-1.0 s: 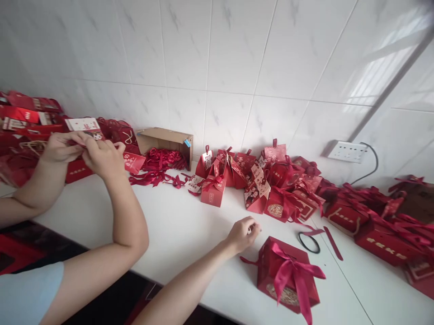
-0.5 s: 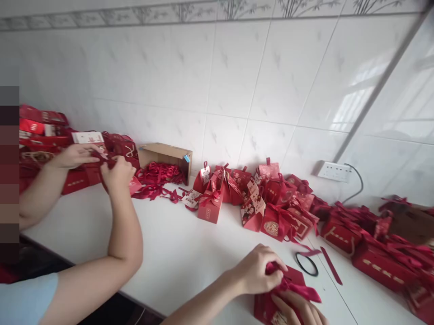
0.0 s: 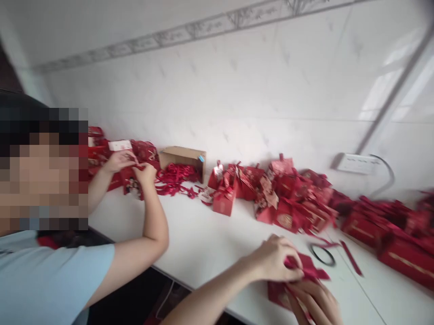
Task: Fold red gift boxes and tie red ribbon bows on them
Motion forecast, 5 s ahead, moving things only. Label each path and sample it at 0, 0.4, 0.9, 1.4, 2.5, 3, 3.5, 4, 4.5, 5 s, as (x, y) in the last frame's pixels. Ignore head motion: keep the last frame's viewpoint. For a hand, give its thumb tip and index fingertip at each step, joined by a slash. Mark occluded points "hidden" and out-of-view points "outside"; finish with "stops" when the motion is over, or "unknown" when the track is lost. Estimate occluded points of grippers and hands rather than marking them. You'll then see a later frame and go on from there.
red hexagonal gift box with ribbon bow and gold emblem: (292, 282) (290, 273) (293, 274) (293, 274) outside hidden hidden hidden hidden hidden
left hand: (301, 273)/(299, 269) (293, 260)/(294, 264) (279, 239)/(273, 238) (278, 248)/(271, 259) (320, 256)/(317, 266) (371, 286)/(365, 291) (373, 297)/(363, 297) (371, 295)/(362, 298) (364, 300)/(365, 307) (279, 246)/(284, 240)
right hand: (288, 290)/(286, 286) (292, 293)/(286, 284) (336, 269)/(332, 296) (313, 257)/(313, 275) outside unknown

